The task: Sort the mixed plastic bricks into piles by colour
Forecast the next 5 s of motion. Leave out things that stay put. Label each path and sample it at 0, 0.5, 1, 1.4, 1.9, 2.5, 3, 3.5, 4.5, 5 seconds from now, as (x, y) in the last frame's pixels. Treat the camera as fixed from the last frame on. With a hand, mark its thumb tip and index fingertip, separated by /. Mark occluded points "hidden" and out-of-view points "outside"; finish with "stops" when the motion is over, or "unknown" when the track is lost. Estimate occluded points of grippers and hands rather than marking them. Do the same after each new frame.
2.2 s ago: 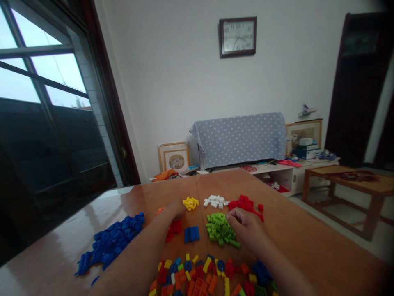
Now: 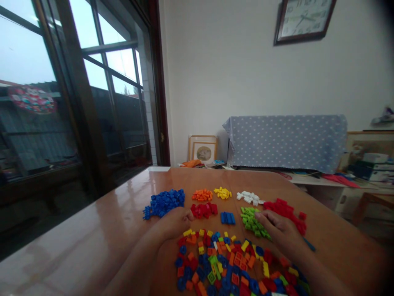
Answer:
yellow brick: (187, 233) (190, 228) (192, 223) (194, 219) (203, 221) (211, 210) hidden hidden hidden hidden
small yellow brick: (201, 233) (201, 233) (201, 233) (201, 233) (201, 233) (201, 233) (201, 233) (201, 233) (200, 226) (197, 215)
left hand: (186, 224)/(192, 225) (185, 236)/(188, 234) (190, 223)/(197, 222) (192, 225)/(200, 222) (201, 229)/(205, 215) (200, 215)/(201, 206) (195, 208)/(197, 206) (194, 214)/(198, 212) (194, 229)/(197, 225) (193, 221)/(198, 217)
right hand: (259, 216)/(261, 226) (256, 219)/(259, 230) (257, 218)/(259, 226) (253, 217)/(251, 216) (219, 225)/(213, 218) (217, 213)/(216, 215) (229, 193)/(229, 195) (224, 195)/(224, 198) (214, 228)/(212, 230) (220, 218)/(220, 220)

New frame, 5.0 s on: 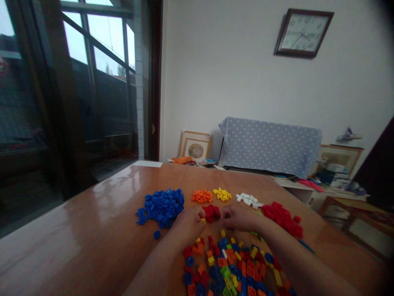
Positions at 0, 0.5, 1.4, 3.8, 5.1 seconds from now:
left hand: (200, 227)/(204, 223) (199, 225)/(205, 222) (198, 221)/(203, 219) (202, 214)/(204, 212) (196, 237)/(201, 239)
right hand: (227, 224)/(227, 226) (225, 216)/(222, 216) unknown

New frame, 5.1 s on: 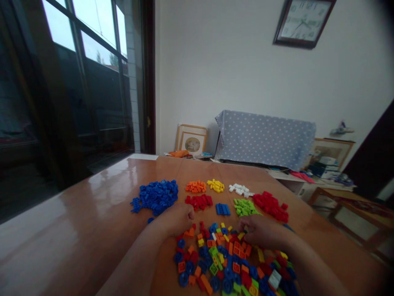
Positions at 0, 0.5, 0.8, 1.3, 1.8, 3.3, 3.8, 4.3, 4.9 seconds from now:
long yellow brick: (241, 236) (240, 237) (240, 234) (236, 232) (235, 223) hidden hidden hidden hidden
small yellow brick: hidden hidden hidden hidden (193, 220) (194, 206) (195, 207) (195, 207) hidden
left hand: (187, 223)/(192, 224) (191, 220)/(195, 221) (188, 219)/(192, 220) (187, 229)/(190, 230) (188, 223)/(193, 220) (191, 209)/(194, 209) (192, 210)/(195, 210) (192, 210)/(196, 209) (193, 208)/(197, 196)
right hand: (253, 239)/(243, 235) (251, 239)/(244, 236) (249, 239)/(243, 236) (246, 237)/(241, 234) (239, 230)/(237, 225) (225, 188)/(226, 191) (219, 182)/(220, 183) (218, 184)/(218, 186) (200, 207)/(199, 207)

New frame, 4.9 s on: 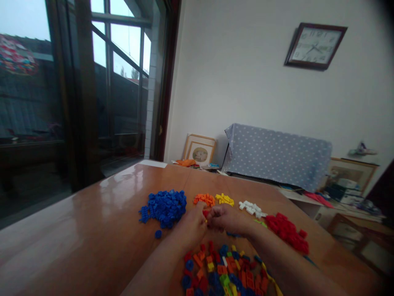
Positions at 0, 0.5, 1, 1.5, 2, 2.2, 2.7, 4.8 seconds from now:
left hand: (204, 224)/(209, 212) (200, 214)/(203, 206) (200, 215)/(202, 214) (206, 221)/(208, 221) (207, 227)/(211, 228) (207, 228)/(210, 229) stops
right hand: (212, 224)/(211, 224) (232, 198)/(233, 199) (230, 198)/(230, 199) (244, 220)/(243, 222) (238, 245)/(243, 250) (235, 247)/(239, 248) (249, 251)/(243, 249) unknown

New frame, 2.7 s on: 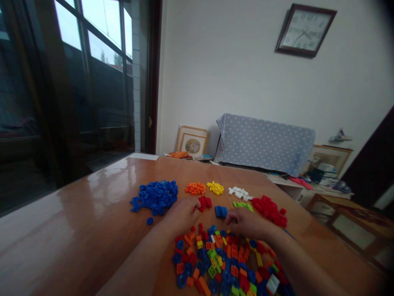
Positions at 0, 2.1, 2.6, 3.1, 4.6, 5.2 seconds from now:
left hand: (195, 212)/(198, 214) (195, 212)/(196, 213) (195, 212)/(197, 214) (195, 212)/(197, 214) (201, 219)/(203, 220) (202, 218)/(204, 219)

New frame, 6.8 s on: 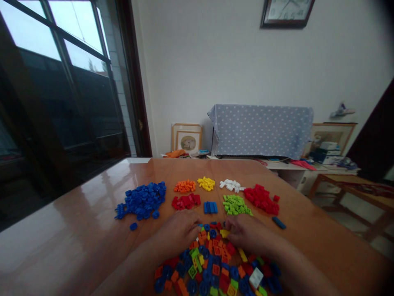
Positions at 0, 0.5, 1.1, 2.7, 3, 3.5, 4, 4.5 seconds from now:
left hand: (200, 228)/(203, 229) (205, 227)/(206, 229) (209, 225)/(211, 226) (206, 176)/(205, 179) (205, 176)/(203, 178) (206, 175)/(205, 178) (197, 179)/(196, 177) (197, 183)/(196, 180)
right hand: (234, 237)/(230, 235) (234, 229)/(231, 230) (229, 233)/(228, 231) (238, 204)/(232, 205) (240, 203)/(233, 200) (241, 204)/(235, 206) stops

